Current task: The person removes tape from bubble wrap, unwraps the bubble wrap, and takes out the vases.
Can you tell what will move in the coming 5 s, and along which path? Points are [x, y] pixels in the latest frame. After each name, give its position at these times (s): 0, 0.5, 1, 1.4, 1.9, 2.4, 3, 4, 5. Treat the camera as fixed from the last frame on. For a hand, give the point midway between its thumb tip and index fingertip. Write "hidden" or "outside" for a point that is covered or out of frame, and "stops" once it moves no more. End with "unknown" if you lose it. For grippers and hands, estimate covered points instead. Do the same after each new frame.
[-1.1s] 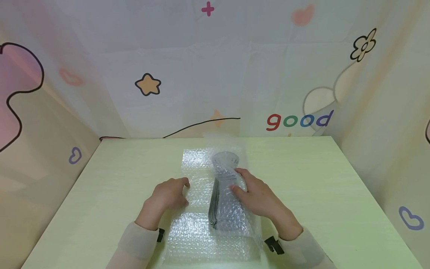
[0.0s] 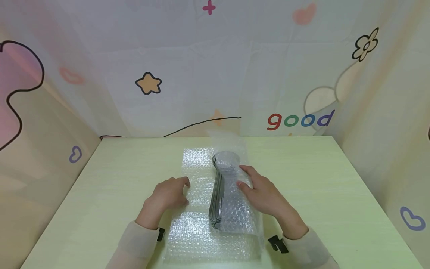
clear bubble wrap sheet: [216, 202] [216, 202] [217, 202] [217, 202] [219, 202] [219, 202] [220, 201] [222, 202] [225, 202]
right hand: [240, 172] [243, 171] [246, 171] [249, 171] [251, 170] [253, 170] [256, 170] [262, 168] [268, 168]

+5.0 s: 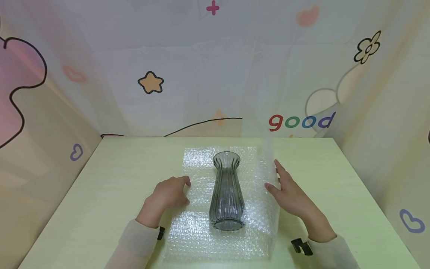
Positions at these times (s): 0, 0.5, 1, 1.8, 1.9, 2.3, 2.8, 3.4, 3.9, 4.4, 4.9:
clear bubble wrap sheet: [225, 202] [226, 202] [228, 202] [230, 202] [230, 202] [231, 202] [232, 202] [234, 202] [235, 202] stops
right hand: [269, 168] [270, 168] [266, 173] [266, 173] [267, 173] [269, 174] [271, 176] [273, 176] [277, 177] [282, 180] [286, 183]

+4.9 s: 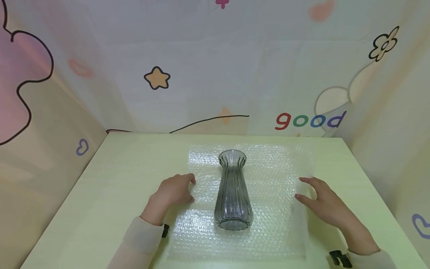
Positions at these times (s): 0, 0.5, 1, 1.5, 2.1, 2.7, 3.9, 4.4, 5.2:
clear bubble wrap sheet: [243, 202] [245, 202] [245, 201] [246, 202] [247, 202] [248, 202] [250, 203] [251, 203] [254, 203]
right hand: [293, 184] [297, 186] [299, 188] [299, 190] [301, 191] [305, 193] [311, 196] [313, 198] [316, 199]

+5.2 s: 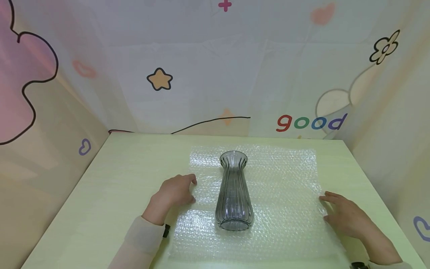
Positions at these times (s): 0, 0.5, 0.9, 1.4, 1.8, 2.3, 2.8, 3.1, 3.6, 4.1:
left hand: [199, 190] [199, 190] [199, 190] [199, 189] [201, 185] [206, 180] [210, 179] [212, 179] [217, 178] [220, 178]
right hand: [317, 201] [317, 202] [317, 202] [317, 199] [307, 192] [297, 188] [286, 186] [281, 185] [272, 185] [264, 185]

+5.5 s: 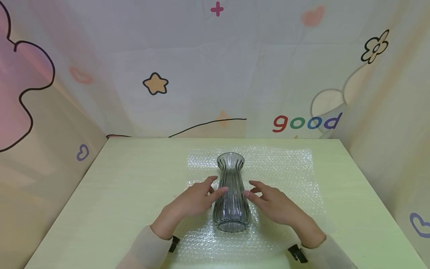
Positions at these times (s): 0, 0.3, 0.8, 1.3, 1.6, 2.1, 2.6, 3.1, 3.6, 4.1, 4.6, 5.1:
gray ribbed glass vase: [232, 194] [232, 194] [232, 194] [232, 194] [232, 194] [233, 194] [233, 192] [232, 189] [231, 184] [230, 181] stops
right hand: [246, 184] [244, 184] [241, 185] [239, 185] [239, 185] [241, 186] [241, 184] [240, 182] [239, 180] [237, 179] stops

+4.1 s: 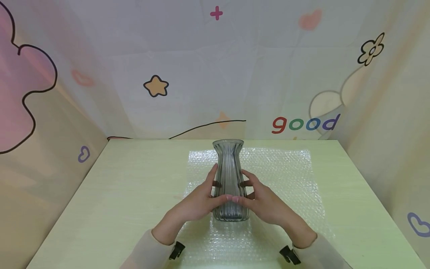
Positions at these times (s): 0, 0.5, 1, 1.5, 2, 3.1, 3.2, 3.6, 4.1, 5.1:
gray ribbed glass vase: [230, 182] [230, 181] [229, 180] [227, 177] [222, 174] [213, 168] [212, 167] [209, 165] [203, 165] [191, 162]
left hand: [225, 175] [225, 174] [225, 176] [224, 175] [219, 172] [212, 167] [212, 167] [209, 166] [205, 163] [195, 161]
right hand: [237, 179] [237, 179] [235, 178] [234, 178] [230, 175] [222, 171] [221, 171] [217, 170] [211, 168] [202, 165]

